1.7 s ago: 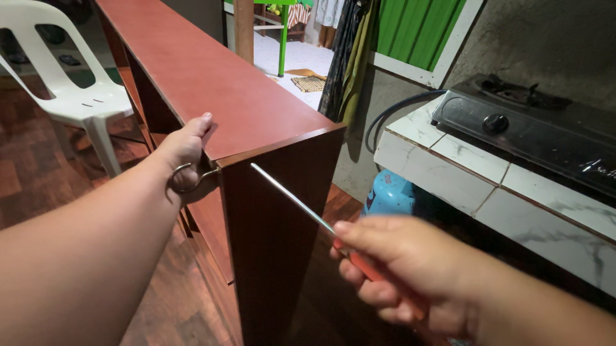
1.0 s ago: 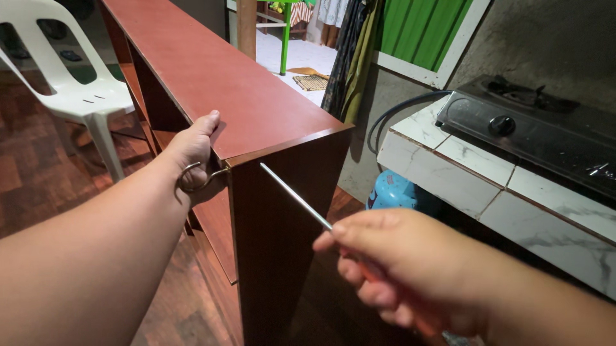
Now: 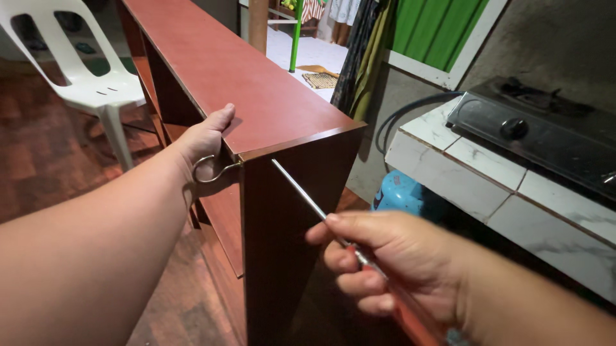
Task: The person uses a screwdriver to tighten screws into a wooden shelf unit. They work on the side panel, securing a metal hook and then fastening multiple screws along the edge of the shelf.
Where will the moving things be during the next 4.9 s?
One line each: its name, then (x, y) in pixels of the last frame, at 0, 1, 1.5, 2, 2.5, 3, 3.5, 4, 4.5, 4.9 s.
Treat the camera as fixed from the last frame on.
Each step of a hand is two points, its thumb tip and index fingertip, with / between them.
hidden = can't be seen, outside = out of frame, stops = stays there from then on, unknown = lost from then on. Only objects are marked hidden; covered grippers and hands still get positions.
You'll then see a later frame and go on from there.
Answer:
red-handled screwdriver: (348, 245) (349, 235) (359, 222) (342, 215) (356, 210) (362, 219) (369, 209) (377, 218) (372, 226) (363, 208)
left hand: (229, 110)/(245, 123) (301, 186)/(329, 195) (317, 163)/(348, 171) (294, 165)/(322, 173) (297, 168)/(314, 177) (185, 109)/(192, 122) (247, 120)/(244, 140) (250, 117)/(258, 135) (251, 110)/(263, 130) (252, 116)/(264, 132)
right hand: (328, 222)/(311, 245) (337, 199)/(323, 223) (350, 246)/(354, 251) (352, 211)/(339, 243) (358, 235)/(376, 233) (361, 242)/(378, 247) (382, 217)/(373, 246) (370, 225)/(388, 227) (380, 216)/(362, 238) (363, 215)/(361, 224)

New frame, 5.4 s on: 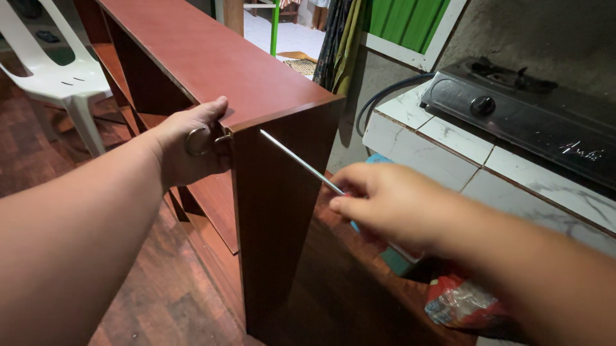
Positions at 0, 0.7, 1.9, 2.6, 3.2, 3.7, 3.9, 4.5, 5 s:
red-handled screwdriver: (342, 194) (333, 200) (436, 167) (409, 157) (422, 157) (419, 164) (419, 163) (405, 160) (399, 155)
small dark screw: hidden hidden hidden (327, 117) (334, 111) (333, 118) (332, 115) (319, 113) (316, 111)
left hand: (223, 97)/(238, 113) (219, 92)/(230, 108) (318, 109)/(322, 116) (325, 120)/(314, 112) (331, 110)/(321, 108) (327, 104)/(333, 112) (324, 104)/(334, 110) (313, 104)/(326, 109) (311, 101)/(324, 108)
right hand: (339, 202)/(330, 198) (327, 185)/(309, 201) (434, 168)/(421, 177) (408, 157)/(397, 170) (421, 159)/(411, 172) (418, 168)/(411, 181) (417, 168)/(409, 179) (403, 164)/(399, 178) (396, 156)/(395, 176)

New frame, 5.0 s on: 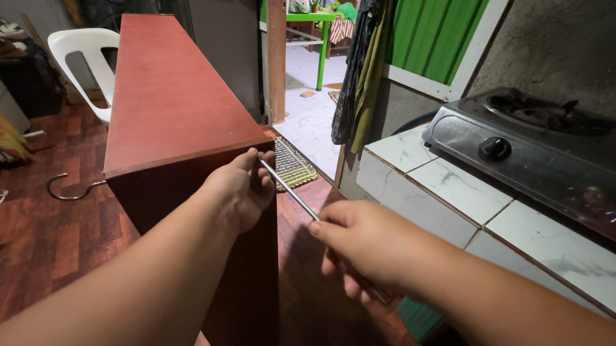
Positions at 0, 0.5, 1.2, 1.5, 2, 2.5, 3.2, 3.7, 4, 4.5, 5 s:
red-handled screwdriver: (320, 222) (300, 228) (291, 230) (298, 224) (299, 223) (311, 223) (296, 212) (296, 211) (294, 209) (295, 202) (302, 205)
small dark screw: (259, 158) (255, 156) (246, 152) (244, 151) (248, 150) (255, 154) (250, 156) stops
left hand: (253, 147)/(267, 155) (262, 165)/(274, 166) (254, 155)/(262, 156) (253, 154)/(256, 155) (265, 150)/(272, 150) (278, 169)/(284, 174) (288, 190)/(302, 196) (281, 183)/(296, 190) (288, 184)/(306, 192) (298, 192)/(305, 204) (307, 193)/(319, 212)
right hand: (310, 225)/(316, 249) (290, 218)/(286, 236) (303, 230)/(293, 254) (307, 239)/(309, 254) (298, 251)/(309, 253) (313, 255)/(325, 256) (321, 225)/(324, 243) (315, 218)/(309, 240) (308, 217)/(306, 242) (302, 232)/(315, 246) (327, 215)/(316, 240)

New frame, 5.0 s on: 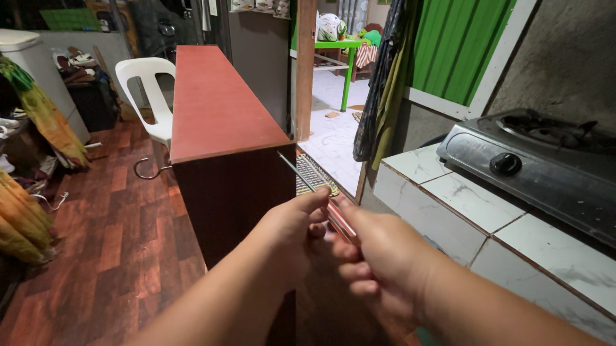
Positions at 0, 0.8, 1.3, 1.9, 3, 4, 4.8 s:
left hand: (325, 189)/(334, 206) (332, 199)/(336, 206) (335, 195)/(337, 202) (316, 187)/(323, 213) (316, 182)/(322, 207) (327, 201)/(334, 215) (316, 182)/(326, 198)
right hand: (340, 205)/(331, 227) (329, 221)/(345, 232) (342, 211)/(345, 239) (342, 204)/(326, 231) (335, 193)/(324, 218) (329, 218)/(341, 227) (314, 207)/(323, 227)

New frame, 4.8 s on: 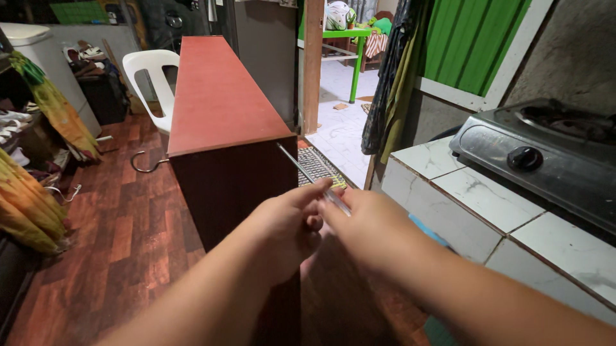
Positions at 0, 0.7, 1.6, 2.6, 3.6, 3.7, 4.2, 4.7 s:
left hand: (324, 176)/(335, 192) (325, 184)/(334, 196) (316, 172)/(330, 187) (325, 190)/(332, 201) (326, 176)/(332, 191) (325, 174)/(330, 193) (326, 175)/(334, 186) (320, 178)/(338, 196)
right hand: (322, 202)/(331, 221) (326, 201)/(344, 219) (327, 180)/(314, 209) (333, 201)/(326, 233) (331, 204)/(354, 217) (326, 200)/(346, 218) (329, 194)/(325, 219) (339, 183)/(328, 209)

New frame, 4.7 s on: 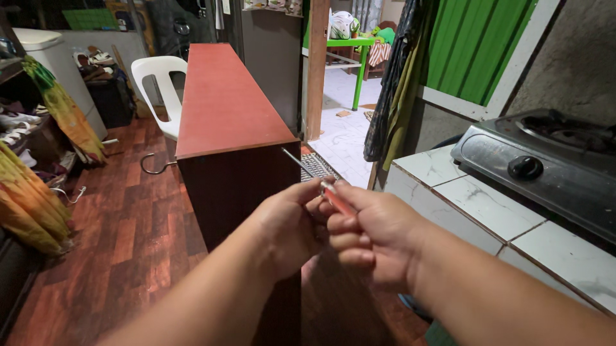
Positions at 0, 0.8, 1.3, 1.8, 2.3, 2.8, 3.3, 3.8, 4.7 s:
red-handled screwdriver: (322, 185) (317, 186) (318, 201) (321, 183) (321, 183) (324, 202) (317, 192) (322, 187) (318, 187)
left hand: (319, 183)/(337, 200) (311, 184)/(327, 200) (323, 194)/(331, 206) (321, 175)/(332, 191) (318, 178)/(331, 191) (328, 197)/(332, 206) (316, 182)/(324, 196) (323, 181)/(323, 191) (320, 180)/(327, 188)
right hand: (337, 188)/(326, 214) (332, 186)/(321, 215) (322, 217)/(339, 230) (339, 185)/(328, 209) (337, 187)/(324, 212) (321, 218)/(338, 241) (318, 186)/(313, 211) (329, 212)/(353, 206) (322, 210)/(343, 212)

